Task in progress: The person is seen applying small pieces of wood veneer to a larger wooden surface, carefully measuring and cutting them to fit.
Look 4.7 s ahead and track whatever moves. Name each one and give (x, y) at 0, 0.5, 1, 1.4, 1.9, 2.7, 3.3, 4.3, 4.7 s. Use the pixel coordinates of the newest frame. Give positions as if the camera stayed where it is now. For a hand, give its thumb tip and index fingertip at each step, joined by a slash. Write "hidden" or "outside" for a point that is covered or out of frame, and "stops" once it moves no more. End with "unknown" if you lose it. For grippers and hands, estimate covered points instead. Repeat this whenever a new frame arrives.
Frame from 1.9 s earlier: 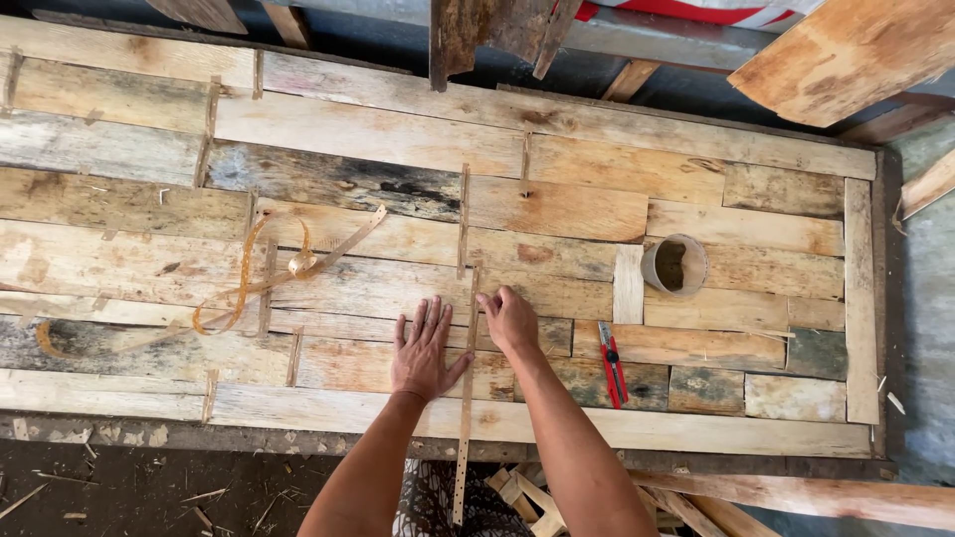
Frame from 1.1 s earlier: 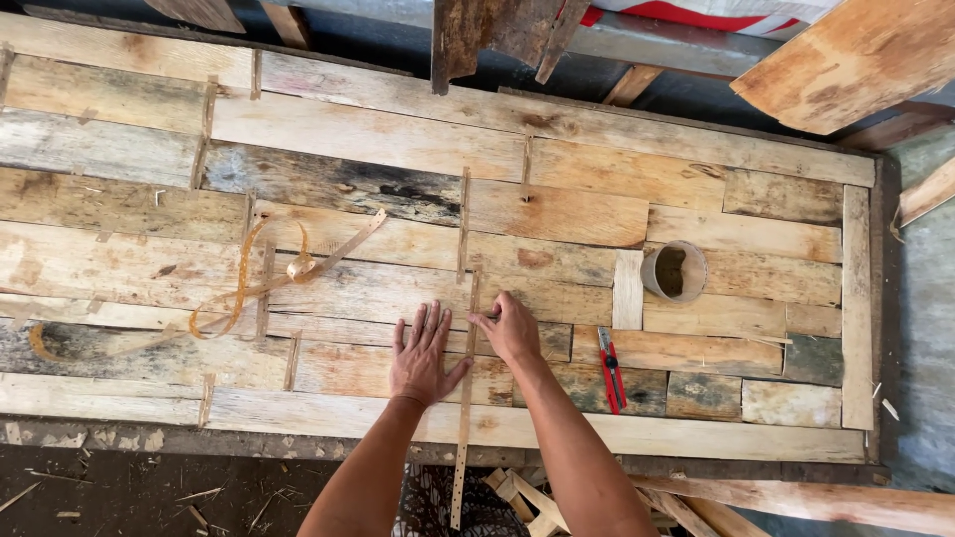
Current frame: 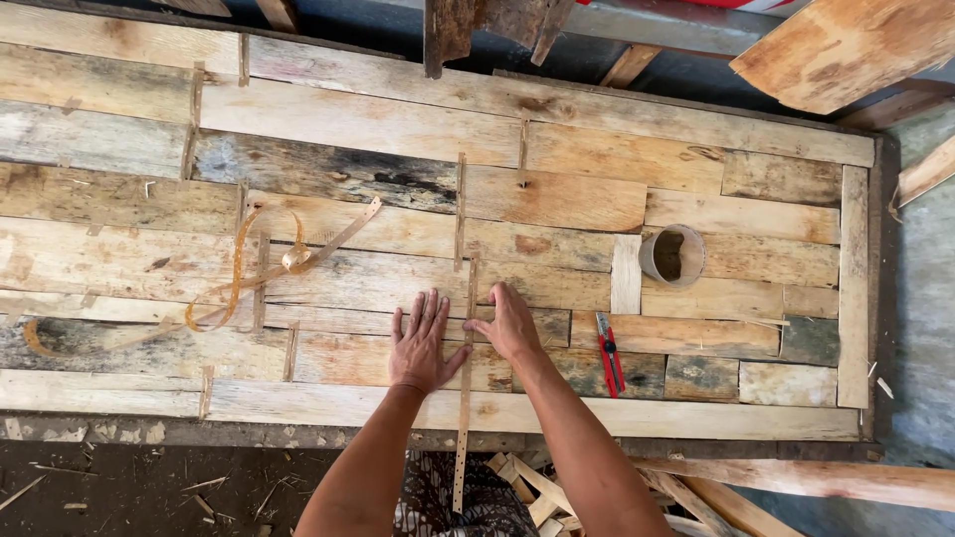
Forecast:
left hand: (469, 347)/(442, 296) (471, 352)/(442, 296) (479, 362)/(441, 294) (479, 363)/(442, 294) (482, 362)/(444, 294) (484, 361)/(444, 293) (482, 361)/(444, 293) (451, 333)/(441, 319) (473, 381)/(454, 375)
right hand: (462, 327)/(493, 302) (463, 337)/(486, 299) (463, 352)/(485, 308) (463, 336)/(489, 305) (463, 315)/(491, 303) (466, 295)/(493, 304) (464, 338)/(487, 306) (463, 349)/(485, 308) (462, 352)/(484, 309)

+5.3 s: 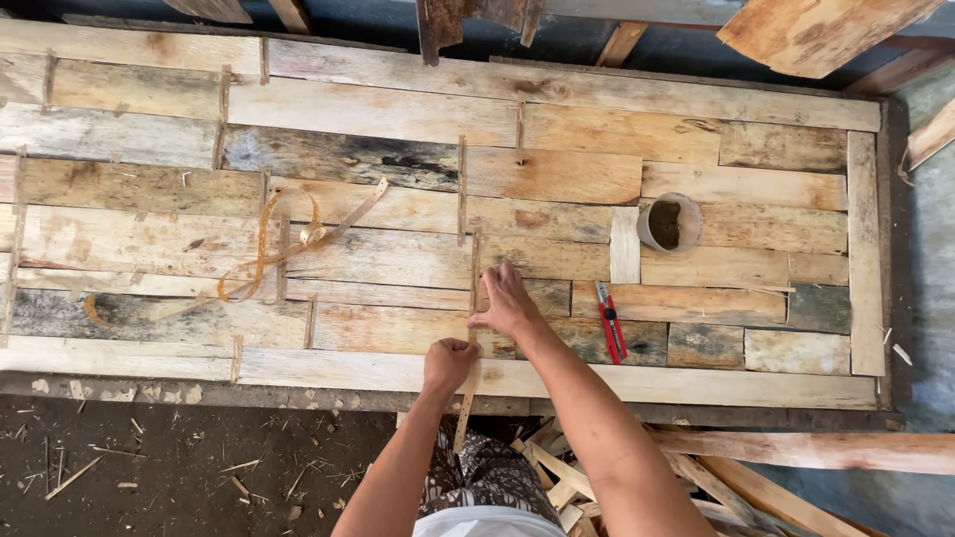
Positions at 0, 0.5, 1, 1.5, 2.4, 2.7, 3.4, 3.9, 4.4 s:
perforated brown paper tape strip: (470, 365) (475, 368) (471, 400) (441, 358) (416, 288) (406, 311) (416, 321) (426, 364) (433, 370)
left hand: (479, 348)/(470, 353) (476, 347)/(473, 362) (496, 348)/(492, 357) (433, 301)/(435, 309) (419, 270)/(422, 277) (412, 265)/(416, 273) (426, 273)/(425, 276) (491, 350)/(482, 336) (495, 354)/(484, 344)
right hand: (467, 333)/(488, 284) (467, 333)/(488, 279) (468, 335)/(490, 277) (472, 298)/(490, 286) (428, 293)/(449, 250) (425, 289)/(446, 247) (535, 299)/(538, 293) (509, 382)/(528, 361) (518, 382)/(532, 363)

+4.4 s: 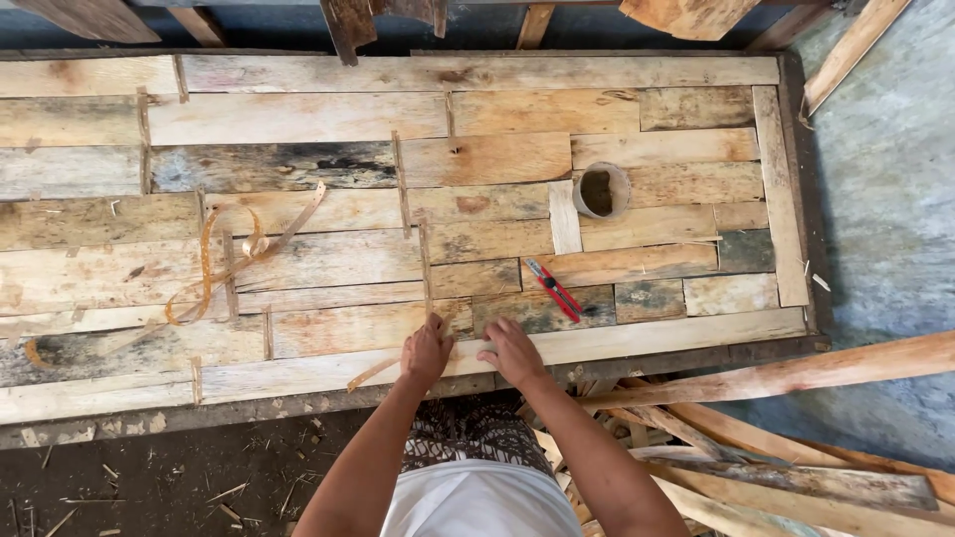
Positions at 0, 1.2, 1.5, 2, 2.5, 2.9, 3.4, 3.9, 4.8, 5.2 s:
perforated brown paper tape strip: (391, 361) (402, 364) (400, 363) (399, 363) (404, 367) (448, 348) (447, 347) (444, 345) (451, 321) (463, 320)
red utility knife: (552, 291) (552, 291) (552, 291) (552, 291) (542, 286) (554, 287) (557, 295) (556, 298) (583, 285) (602, 279)
left hand: (451, 337)/(440, 329) (465, 340)/(439, 329) (465, 338)/(440, 327) (459, 340)/(439, 326) (464, 339)/(443, 326) (504, 325)/(500, 322) (503, 326)/(500, 320) (502, 327)/(501, 320) (460, 303)/(463, 305) (471, 301)/(468, 299)
right hand: (476, 360)/(488, 340) (485, 326)/(492, 286) (487, 336)/(479, 300) (491, 328)/(513, 289) (535, 302)/(548, 279) (554, 303)/(565, 280) (558, 308)/(561, 291) (554, 310)/(556, 294) (571, 295)/(578, 286) (591, 288)/(597, 276)

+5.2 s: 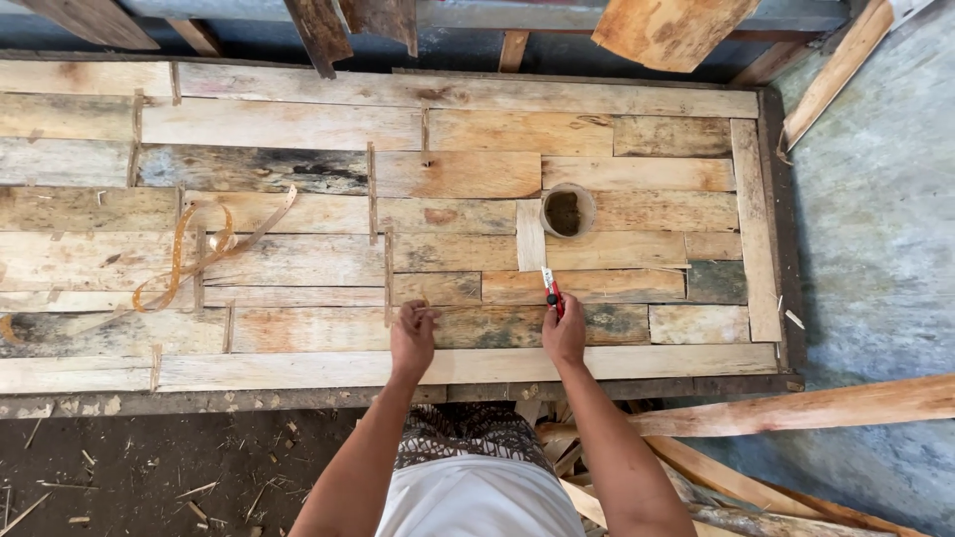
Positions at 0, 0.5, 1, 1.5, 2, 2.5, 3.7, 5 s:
perforated brown paper tape strip: (418, 328) (450, 335) (444, 334) (449, 311) (477, 281) (495, 273) hidden hidden
red utility knife: (554, 297) (556, 304) (556, 306) (552, 321) (557, 314) (557, 314) (544, 305) (556, 218)
clear plastic cup with brown contents: (567, 210) (567, 210) (567, 210) (567, 210) (560, 221) (600, 216) (615, 222) (615, 222)
left hand: (427, 310)/(425, 308) (466, 310)/(466, 314) (463, 309)/(463, 316) (465, 298)/(465, 301) (478, 286)/(477, 291) (498, 277)/(497, 284) (498, 292)/(490, 265) (512, 285)/(510, 250)
right hand: (551, 307)/(559, 295) (550, 312)/(557, 298) (550, 316)/(561, 303) (564, 297)/(575, 290) (573, 236)/(578, 229) (606, 239)/(612, 228) (533, 331)/(543, 312) (542, 259)/(544, 241)

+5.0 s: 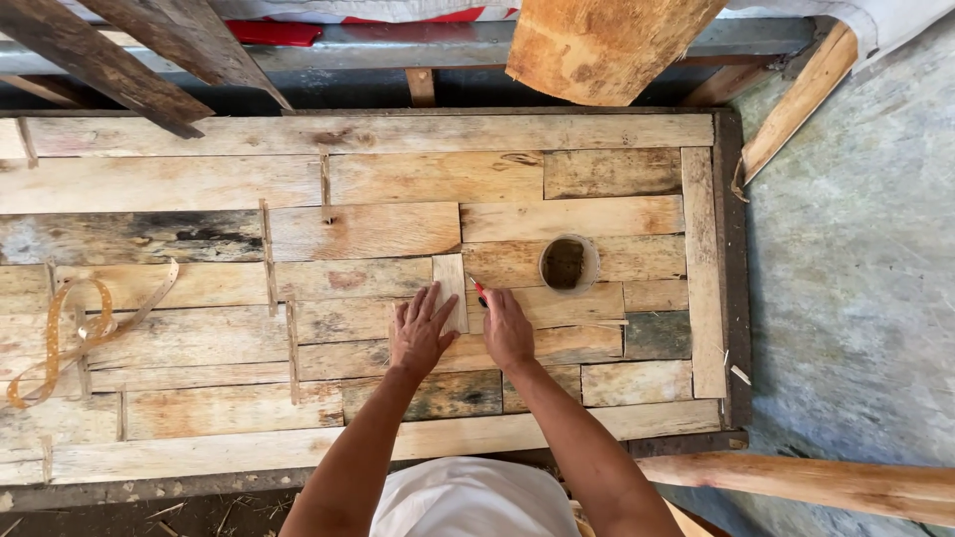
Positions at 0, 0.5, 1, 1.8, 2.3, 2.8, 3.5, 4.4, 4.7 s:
red utility knife: (482, 294) (480, 294) (492, 298) (483, 285) (464, 284) (463, 285) (456, 286) (456, 293) (455, 296)
right hand: (486, 311)/(487, 291) (488, 310)/(486, 296) (491, 311)/(499, 287) (482, 305)/(492, 272) (469, 306)/(481, 267) (468, 307)/(481, 268) (463, 308)/(478, 265) (461, 315)/(476, 272) (461, 317)/(476, 274)

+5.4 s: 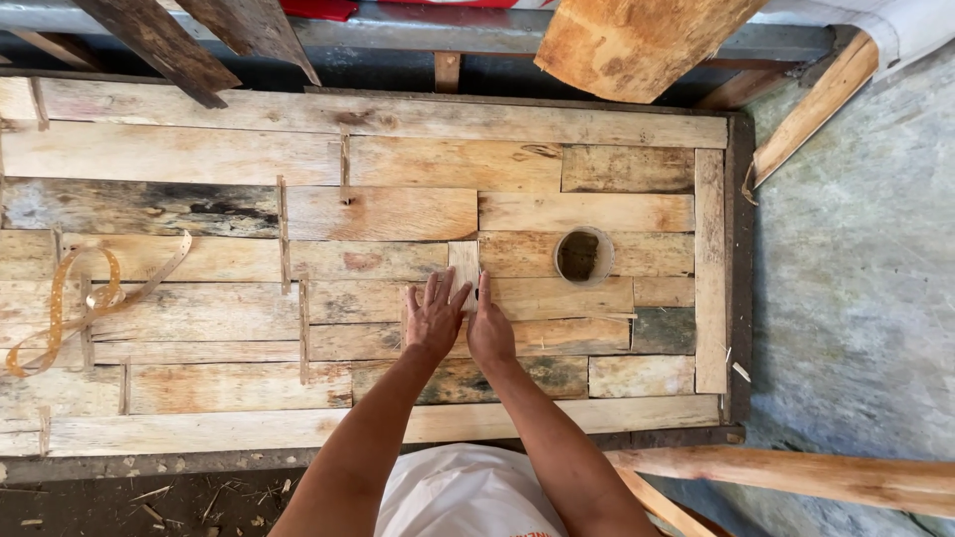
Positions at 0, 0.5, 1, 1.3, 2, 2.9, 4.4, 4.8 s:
red utility knife: (477, 292) (479, 294) (478, 293) (478, 296) (500, 288) (514, 259) (500, 305) (499, 304)
right hand: (474, 310)/(492, 271) (475, 312)/(492, 272) (476, 310)/(493, 270) (476, 314)/(492, 275) (498, 303)/(506, 284) (510, 270)/(517, 265) (495, 319)/(506, 313) (494, 317)/(503, 314)

